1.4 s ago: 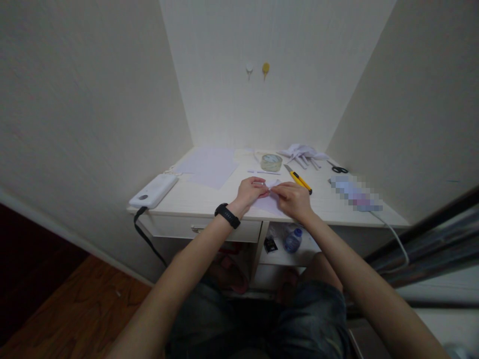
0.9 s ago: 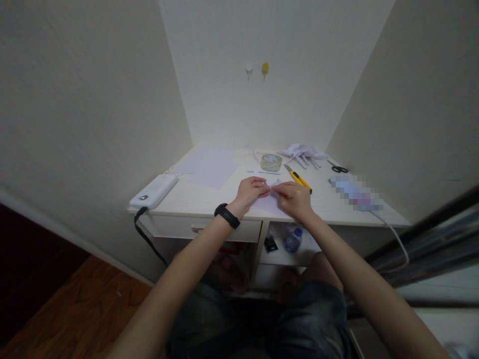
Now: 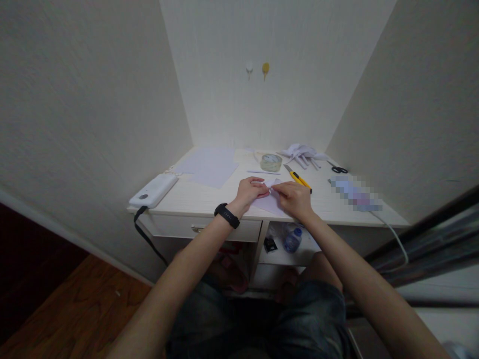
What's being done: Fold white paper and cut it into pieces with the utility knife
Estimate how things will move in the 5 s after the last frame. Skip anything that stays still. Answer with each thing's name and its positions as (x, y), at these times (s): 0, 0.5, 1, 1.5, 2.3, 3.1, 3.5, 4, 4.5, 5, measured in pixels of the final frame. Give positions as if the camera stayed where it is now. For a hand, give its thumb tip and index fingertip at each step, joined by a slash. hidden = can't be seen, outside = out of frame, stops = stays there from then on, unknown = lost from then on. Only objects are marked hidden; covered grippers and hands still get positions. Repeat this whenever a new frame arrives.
left hand: (271, 190)/(265, 182) (271, 191)/(266, 182) (271, 190)/(265, 181) (269, 189)/(264, 180) (272, 189)/(267, 180) (272, 188)/(268, 179) (273, 189)/(268, 180) (274, 188)/(269, 180) (276, 189)/(272, 180) (254, 178)/(254, 172)

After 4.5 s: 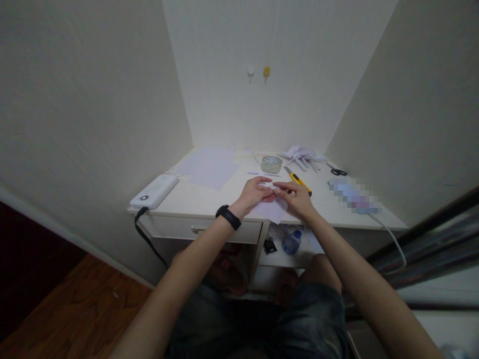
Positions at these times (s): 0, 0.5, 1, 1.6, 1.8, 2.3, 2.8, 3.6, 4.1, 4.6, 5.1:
white paper pinwheel sheet: (272, 201) (266, 196) (262, 195) (261, 193) (262, 195) (262, 196) (262, 197) (262, 193) (262, 197) (257, 199) (263, 200)
left hand: (277, 191)/(272, 182) (254, 180)/(254, 174) (243, 187)/(245, 183) (250, 188)/(257, 183) (255, 185)/(263, 184) (262, 183)/(269, 180) (259, 179)/(259, 179) (262, 183)/(264, 179) (262, 186)/(267, 185) (260, 187)/(262, 190) (261, 185)/(263, 183)

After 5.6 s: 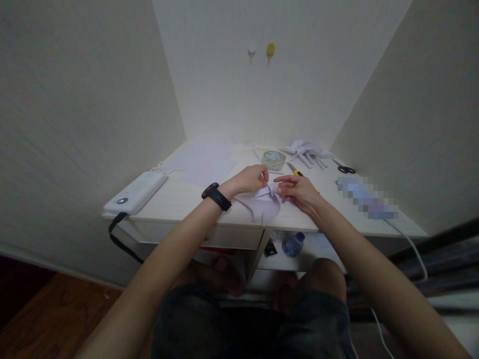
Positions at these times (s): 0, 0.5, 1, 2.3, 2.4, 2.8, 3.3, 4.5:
white paper pinwheel sheet: (264, 202) (265, 204) (266, 203) (270, 204) (271, 204) (272, 205) (271, 193) (275, 196)
left hand: (262, 184)/(267, 183) (263, 187)/(266, 183) (265, 188)/(266, 182) (267, 188)/(264, 183) (268, 188)/(265, 182) (270, 187)/(268, 182) (252, 181)/(252, 173) (266, 219)/(276, 212)
right hand: (276, 192)/(275, 182) (275, 192)/(275, 184) (274, 192)/(275, 183) (276, 189)/(275, 179) (277, 188)/(276, 178) (277, 188)/(278, 177) (280, 182)/(282, 177) (280, 183)/(283, 180)

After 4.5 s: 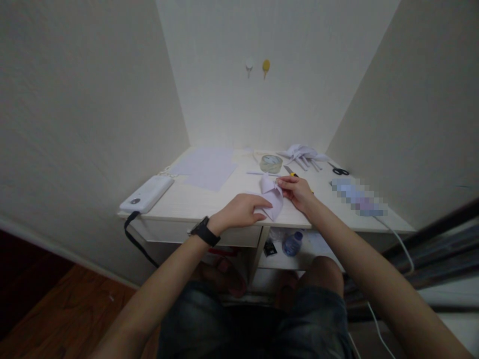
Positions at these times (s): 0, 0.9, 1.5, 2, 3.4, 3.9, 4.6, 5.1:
white paper pinwheel sheet: (272, 196) (273, 196) (274, 191) (273, 189) (264, 191) stops
left hand: (264, 217)/(273, 210) (269, 201)/(272, 200) (268, 193)/(265, 190) (268, 191)/(266, 189) (253, 183)/(260, 183) (254, 182)/(258, 178) (259, 180)/(260, 177) (260, 183)/(259, 179)
right hand: (276, 184)/(279, 182) (276, 185)/(277, 181) (279, 184)/(279, 179) (278, 183)/(279, 177) (266, 185)/(263, 183) (268, 189)/(267, 181) (269, 189)/(272, 178) (269, 190)/(270, 179)

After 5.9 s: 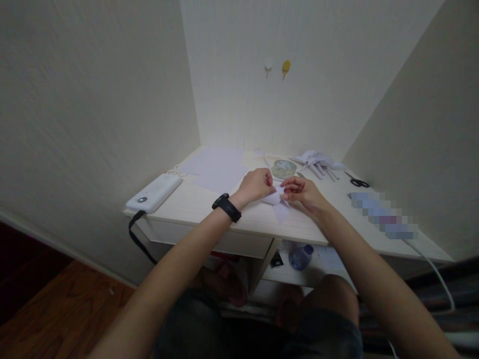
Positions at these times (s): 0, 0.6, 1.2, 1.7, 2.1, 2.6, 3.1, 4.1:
white paper pinwheel sheet: (277, 198) (277, 199) (277, 201) (278, 198) (279, 194) (283, 175) (285, 174) (289, 175)
left hand: (273, 191)/(270, 186) (271, 193)/(269, 189) (271, 193)/(269, 188) (272, 186)/(270, 181) (270, 178)/(264, 178) (290, 194)/(287, 178) (282, 182)/(283, 174) (279, 165)/(291, 178)
right hand: (282, 198)/(283, 187) (280, 200)/(282, 189) (281, 202)/(282, 187) (282, 198)/(285, 184) (284, 193)/(288, 182) (291, 178)/(297, 173) (294, 174)/(292, 175) (296, 176)/(295, 180)

